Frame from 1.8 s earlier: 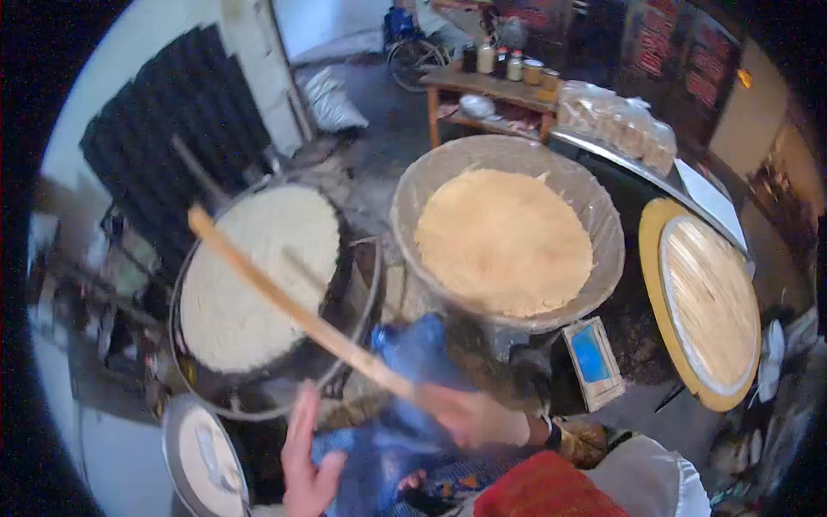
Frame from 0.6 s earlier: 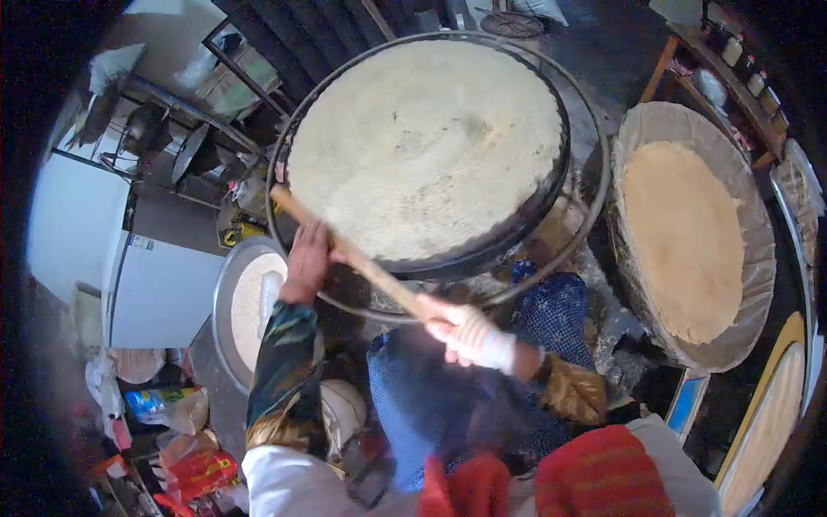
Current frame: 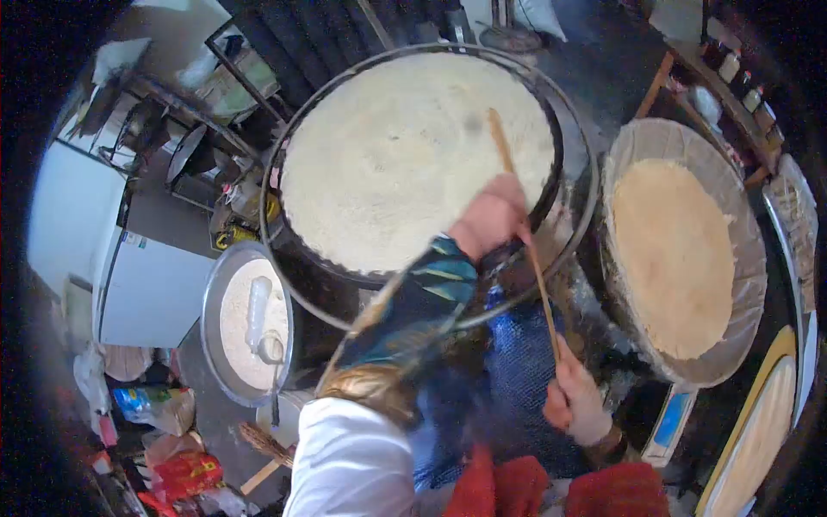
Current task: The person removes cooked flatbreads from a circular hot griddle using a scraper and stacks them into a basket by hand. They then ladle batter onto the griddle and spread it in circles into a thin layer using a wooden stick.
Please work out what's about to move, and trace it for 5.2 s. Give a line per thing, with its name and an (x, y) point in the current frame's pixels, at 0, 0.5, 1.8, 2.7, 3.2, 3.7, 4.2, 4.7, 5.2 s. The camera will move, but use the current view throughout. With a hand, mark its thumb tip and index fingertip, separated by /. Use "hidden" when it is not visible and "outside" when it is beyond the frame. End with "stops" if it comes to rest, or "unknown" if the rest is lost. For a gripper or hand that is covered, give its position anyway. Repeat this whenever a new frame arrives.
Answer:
light flat wooden stick: (527, 239) (336, 263) (528, 225) (333, 296) (436, 280) (378, 260) (329, 307) (561, 252) (431, 200)
left hand: (523, 227)/(524, 207) (324, 254)/(311, 230) (522, 227)/(517, 165) (337, 302)/(307, 266) (441, 289)/(426, 242) (336, 321)/(320, 296) (415, 371)/(404, 347) (552, 244)/(552, 205) (420, 190)/(416, 171)
right hand: (564, 365)/(558, 338) (411, 337)/(404, 312) (558, 376)/(570, 345) (427, 375)/(416, 344) (504, 406)/(494, 380) (439, 359)/(440, 330) (420, 399)/(414, 365) (595, 389)/(589, 360) (511, 304)/(492, 282)

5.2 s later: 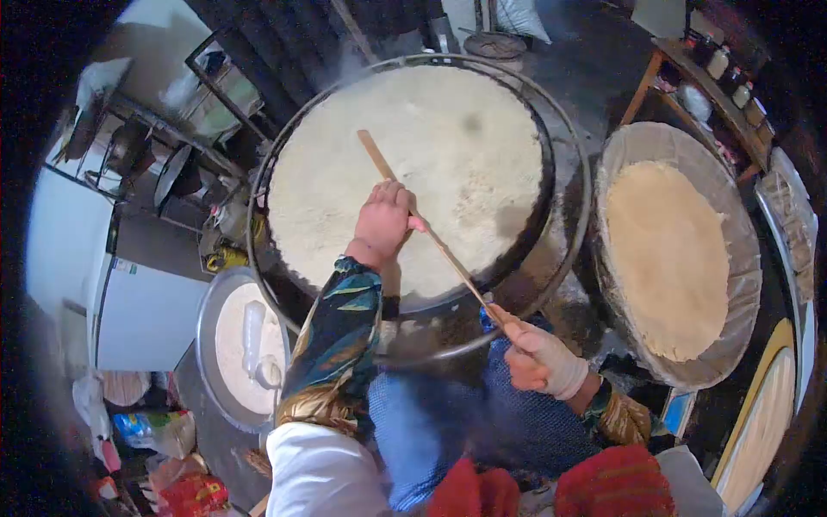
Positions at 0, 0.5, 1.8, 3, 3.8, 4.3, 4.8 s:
light flat wooden stick: (426, 227) (366, 336) (370, 301) (392, 288) (465, 168) (335, 237) (478, 212)
left hand: (413, 215)/(408, 195) (373, 349)/(334, 308) (410, 366)/(391, 358) (388, 286)/(376, 264) (463, 168)/(443, 154) (330, 243)/(309, 223) (468, 226)/(454, 180)
right hand: (514, 333)/(493, 311) (478, 435)/(469, 405) (440, 419)/(434, 387) (485, 387)/(464, 367) (528, 245)/(514, 234) (397, 304)/(396, 282) (517, 358)/(517, 327)

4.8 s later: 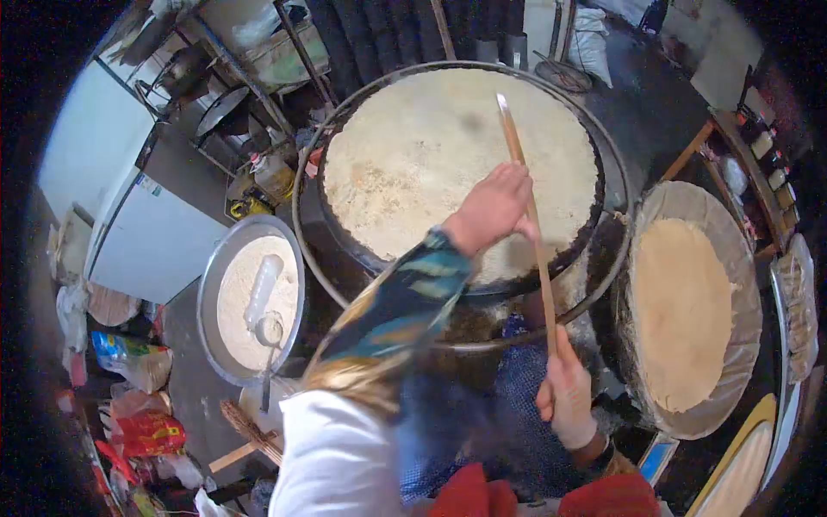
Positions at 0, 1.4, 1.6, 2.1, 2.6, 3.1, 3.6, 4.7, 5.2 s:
light flat wooden stick: (534, 222) (479, 279) (328, 416) (315, 444) (302, 471) (292, 495) stops
blue scraper: (656, 459) (656, 459) (656, 459) (656, 459) (647, 458) (631, 441) (472, 307) (461, 293) (455, 284)
left hand: (527, 230)/(523, 186) (473, 369)/(462, 359) (486, 448)/(477, 437) (374, 435)/(362, 432) (411, 424)/(410, 410) (405, 411)/(403, 405) (291, 375)/(285, 367) (506, 406)/(510, 391) (408, 415)/(380, 393)
right hand: (550, 360)/(551, 332) (503, 370)/(500, 345) (396, 491)/(388, 469) (438, 516)/(456, 484) (625, 469)/(654, 473) (639, 453)/(645, 442) (485, 301)/(486, 296) (471, 280)/(476, 281) (471, 273)/(476, 274)

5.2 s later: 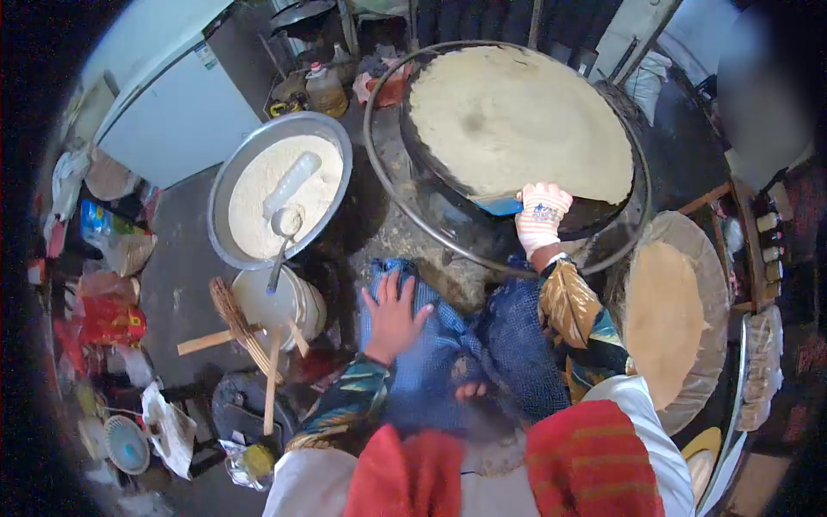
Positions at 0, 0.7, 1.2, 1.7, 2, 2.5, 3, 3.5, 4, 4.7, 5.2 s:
large thin round flatbread: (519, 124) (522, 121) (551, 130) (563, 137) (564, 135) (589, 159) (572, 165) (566, 184) (545, 258) (559, 313) (561, 309)
blue scraper: (501, 204) (490, 191) (490, 191) (500, 186) (501, 186) (537, 221) (523, 211) hidden hidden (590, 501) (591, 506)
left hand: (429, 308)/(408, 280) (439, 312)/(420, 285) (436, 336)/(415, 312) (369, 163)/(355, 140) (393, 170)/(385, 136) (534, 366)/(523, 356) (431, 363)/(423, 340) (472, 208)/(468, 166) (576, 390)/(593, 379) (525, 373)/(521, 358) (514, 364)/(516, 340)
right hand: (522, 195)/(524, 198) (512, 190)/(515, 189) (519, 194)/(508, 179) (528, 191)/(520, 179) (528, 189)/(522, 178) (535, 220)/(531, 209) (530, 213)/(527, 204) (539, 222)/(537, 213) (634, 302)/(636, 292) (574, 498)/(585, 499) (597, 424)/(581, 414)

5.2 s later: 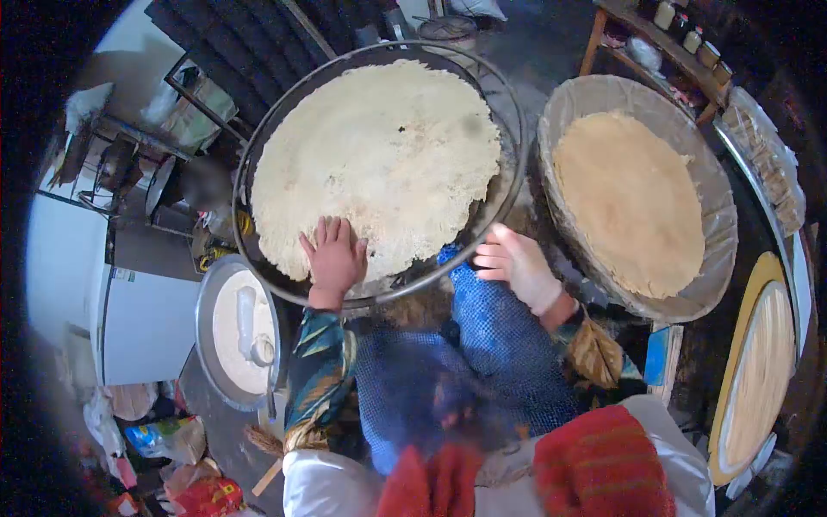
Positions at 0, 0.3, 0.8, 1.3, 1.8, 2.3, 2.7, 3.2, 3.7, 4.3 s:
large thin round flatbread: (375, 168) (366, 182) (654, 159) (648, 201) (628, 202) stops
metal ladle with blue handle: (267, 366) (267, 366) (267, 366) (267, 366) (267, 366) (267, 366) (267, 366) (267, 366) (265, 355) (264, 319)
darker long wooden stick: (330, 396) (330, 396) (330, 396) (330, 396) (330, 396) (330, 396) (347, 394) (362, 187) (572, 168) (565, 189)
left hand: (361, 242)/(345, 221) (390, 256)/(377, 230) (388, 357)/(381, 335) (371, 385)/(363, 371) (376, 382)/(370, 367) (375, 439)/(361, 423) (355, 482)/(344, 475) (259, 419)/(267, 407) (266, 392)/(269, 389) (265, 370)/(253, 353)
right hand: (499, 228)/(486, 237) (475, 185)/(470, 189) (719, 70)/(725, 73) (599, 226)/(599, 227) (599, 259)/(596, 258) (354, 333)/(341, 320) (303, 461)/(306, 460) (338, 400)/(344, 361) (482, 293)/(476, 296) (461, 318)/(460, 310)

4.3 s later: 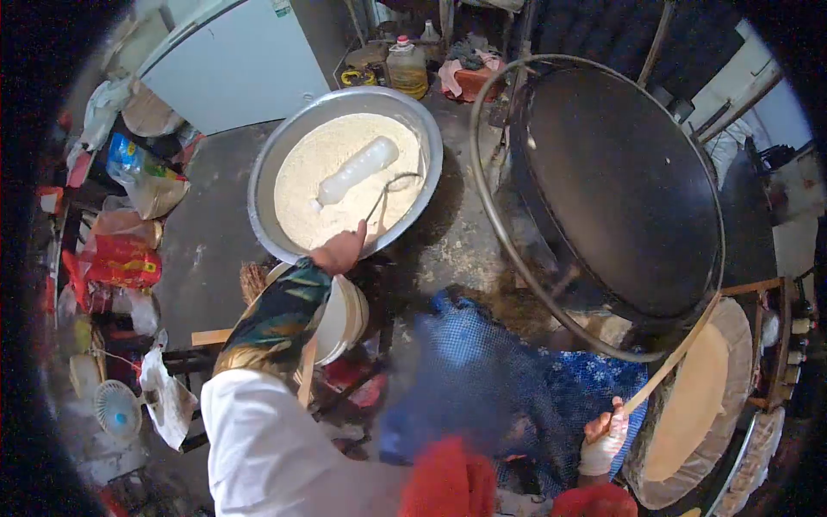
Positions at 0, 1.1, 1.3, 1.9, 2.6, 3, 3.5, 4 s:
metal ladle with blue handle: (385, 191) (297, 271) (349, 238) (668, 282) (668, 205) (350, 234) (365, 261) (354, 287)
darker long wooden stick: (672, 359) (681, 262) (707, 277) (722, 288) (704, 293) (662, 292) (683, 296) (683, 293)
left hand: (357, 248)/(360, 220) (296, 315)/(300, 327) (334, 318)/(342, 326) (600, 319)/(636, 307) (595, 334)/(614, 304) (347, 297)/(345, 276) (391, 289)/(390, 265) (602, 383)/(614, 359)
right hand: (624, 414)/(616, 402) (621, 336)/(620, 338) (660, 333)/(658, 335) (657, 325)/(655, 325) (670, 370)/(659, 373) (653, 368)/(654, 371) (665, 363)/(666, 368) (669, 359)/(674, 363)

